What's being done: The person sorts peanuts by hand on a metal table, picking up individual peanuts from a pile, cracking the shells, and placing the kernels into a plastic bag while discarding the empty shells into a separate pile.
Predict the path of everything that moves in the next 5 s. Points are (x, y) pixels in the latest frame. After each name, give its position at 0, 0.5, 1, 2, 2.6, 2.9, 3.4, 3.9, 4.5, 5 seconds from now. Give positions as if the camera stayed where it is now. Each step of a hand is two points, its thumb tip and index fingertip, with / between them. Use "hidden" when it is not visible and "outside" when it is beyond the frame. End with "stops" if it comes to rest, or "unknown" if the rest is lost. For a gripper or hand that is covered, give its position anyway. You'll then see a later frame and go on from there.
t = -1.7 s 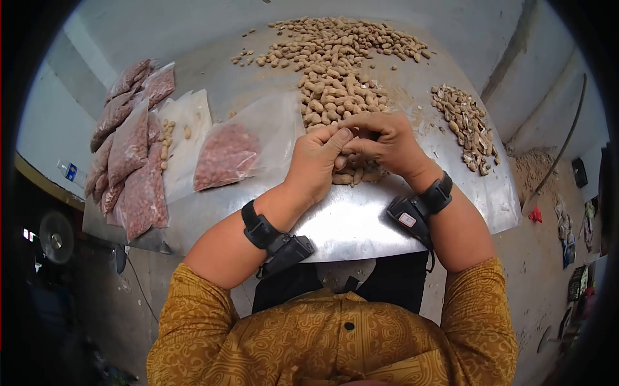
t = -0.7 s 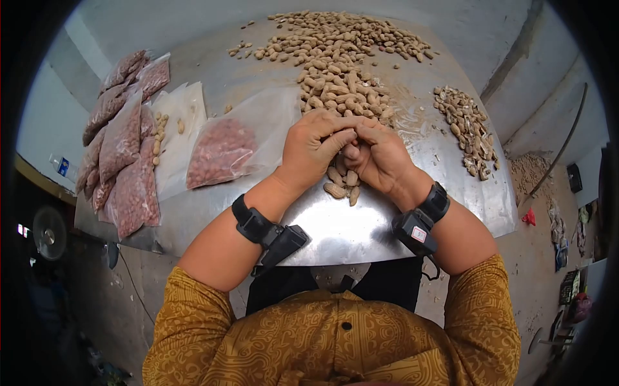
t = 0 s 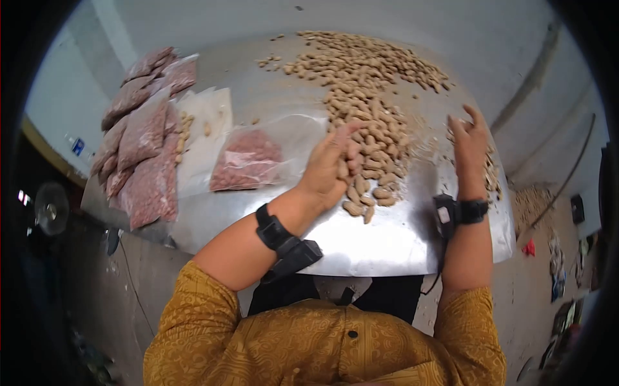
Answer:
tan peanut pod: hidden (357, 156) (366, 151) (364, 147) (368, 143) (368, 142) (367, 145) (368, 142) (366, 145) (362, 153)
left hand: (342, 130)/(361, 128) (347, 132)/(365, 123) (365, 146)/(369, 147) (360, 140)/(366, 145) (363, 140)/(368, 151) (363, 139)/(366, 152) (354, 134)/(361, 152) (360, 138)/(367, 153) (365, 150)/(372, 149) (359, 157)/(368, 148)
right hand: (455, 118)/(461, 112) (352, 166)/(353, 162) (373, 160)/(367, 159) (375, 149)/(372, 149) (372, 150)/(366, 151) (374, 148)/(361, 158) (380, 143)/(366, 156) (372, 150)/(370, 144) (376, 144)/(362, 139) (366, 156)/(362, 144)

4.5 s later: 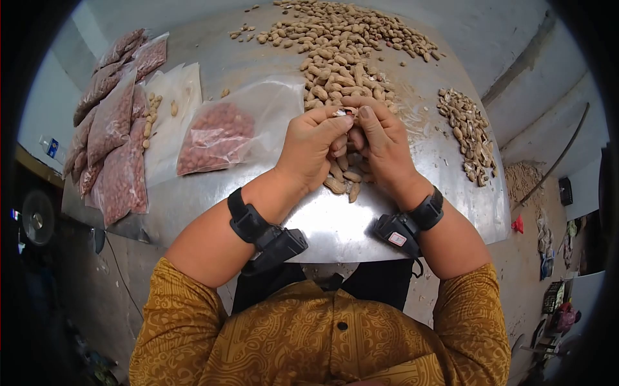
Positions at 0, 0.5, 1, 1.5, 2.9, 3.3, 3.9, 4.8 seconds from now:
tan peanut pod: (349, 112) (344, 121) (343, 121) (359, 116) (357, 119) (427, 92) hidden hidden
left hand: (348, 118)/(356, 117) (341, 127)/(352, 116) (342, 126)/(341, 126) (357, 129)/(359, 119) (351, 124)/(362, 109) (349, 122)/(353, 104) (336, 109)/(344, 92) (346, 116)/(352, 126)
right hand: (362, 110)/(344, 105) (349, 125)/(345, 110) (348, 121)/(348, 118) (374, 99)/(360, 117) (372, 107)/(354, 116) (429, 80)/(431, 81) (328, 137)/(324, 137) (353, 124)/(349, 125)

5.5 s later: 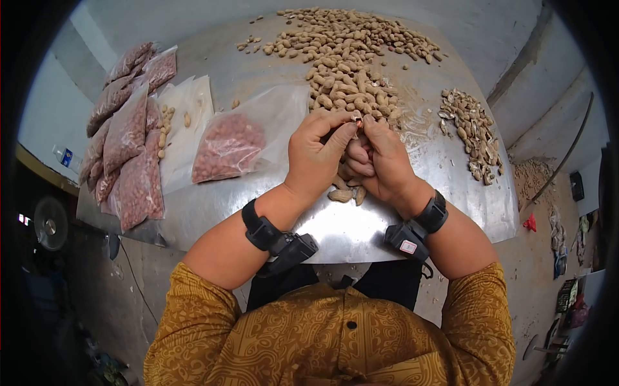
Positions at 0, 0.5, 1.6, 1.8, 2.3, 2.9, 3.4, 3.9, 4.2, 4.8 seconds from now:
open clear plastic bag partly filled with kernels: (247, 137) (247, 137) (247, 137) (247, 137) (247, 137) (247, 137) (237, 138) (233, 132) (246, 136) (246, 136)
tan peanut pod: (356, 119) (364, 130) (432, 86) (462, 100) hidden hidden hidden hidden hidden hidden
left hand: (352, 129)/(351, 119) (352, 133)/(359, 120) (360, 139)/(363, 113) (374, 179)/(393, 169) (368, 186)/(383, 180) (372, 200)/(386, 195) (375, 193)/(389, 192) (368, 191)/(385, 192) (353, 156)/(366, 152) (335, 118)/(346, 109)
right hand: (369, 116)/(357, 135) (369, 122)/(359, 129) (439, 88)/(427, 87) (451, 101)/(452, 100) (446, 94)/(447, 92) (348, 123)/(346, 122) (253, 108)/(247, 100) (234, 116)/(222, 82) (311, 58)/(304, 47) (378, 116)/(368, 100)

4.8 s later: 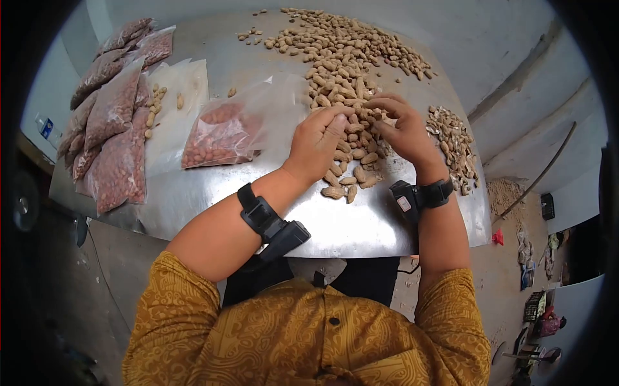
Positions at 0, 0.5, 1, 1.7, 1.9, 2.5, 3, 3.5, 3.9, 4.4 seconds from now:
tan peanut pod: hidden hidden (361, 87) (379, 89) (379, 102) (358, 120) (359, 120) (355, 126) (358, 128) (358, 118)
left hand: (342, 118)/(350, 111) (330, 107)/(341, 102) (329, 108)/(346, 100) (306, 114)/(378, 148) (330, 117)/(372, 136) (344, 120)/(349, 134) (354, 124)/(354, 134) (381, 153)/(357, 105) (382, 148)/(362, 108) (360, 128)/(351, 103)
right hand: (377, 122)/(370, 106) (381, 121)/(379, 110) (366, 86)/(356, 76) (393, 97)/(392, 89) (380, 109)/(375, 98) (362, 126)/(354, 112) (362, 125)/(352, 117) (356, 127)/(346, 130) (358, 128)/(347, 131) (366, 119)/(351, 110)

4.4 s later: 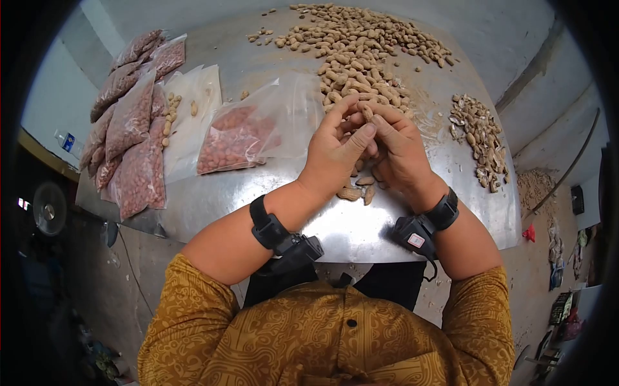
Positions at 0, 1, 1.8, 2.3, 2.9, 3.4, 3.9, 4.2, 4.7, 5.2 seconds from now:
tan peanut pod: (368, 114) (361, 123) (354, 126) (365, 124) (371, 123) (369, 136) (366, 131) (383, 115) (368, 113) (360, 114)
left hand: (369, 125)/(360, 98) (357, 130)/(360, 127) (353, 130)/(349, 133) (357, 130)/(356, 130) (374, 126)/(371, 148) (365, 113)/(373, 138) (354, 113)/(365, 127) (354, 118)/(366, 126) (364, 124)/(368, 121) (355, 121)/(364, 127)
right hand: (376, 114)/(360, 105) (368, 127)/(359, 111) (356, 138)/(358, 120) (373, 115)/(366, 124) (373, 116)/(365, 126) (376, 122)/(365, 119) (373, 121)/(369, 114) (387, 106)/(381, 105) (378, 114)/(371, 113) (369, 126)/(362, 109)

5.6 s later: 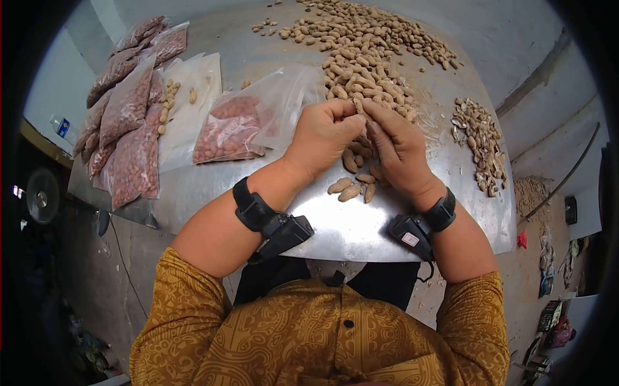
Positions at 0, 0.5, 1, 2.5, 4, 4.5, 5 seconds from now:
tan peanut pod: (359, 105) (355, 106) (357, 108) (359, 111) (362, 108) (397, 97) (375, 109)
left hand: (362, 118)/(365, 122) (358, 114)/(357, 122) (359, 114)/(357, 122) (361, 119)/(361, 127) (352, 108)/(369, 121) (354, 104)/(353, 119) (371, 118)/(373, 126)
right hand: (372, 126)/(366, 104) (364, 137)/(363, 103) (364, 133)/(366, 102) (369, 126)/(366, 104) (377, 115)/(370, 102) (409, 97)/(394, 94) (387, 109)/(373, 99)

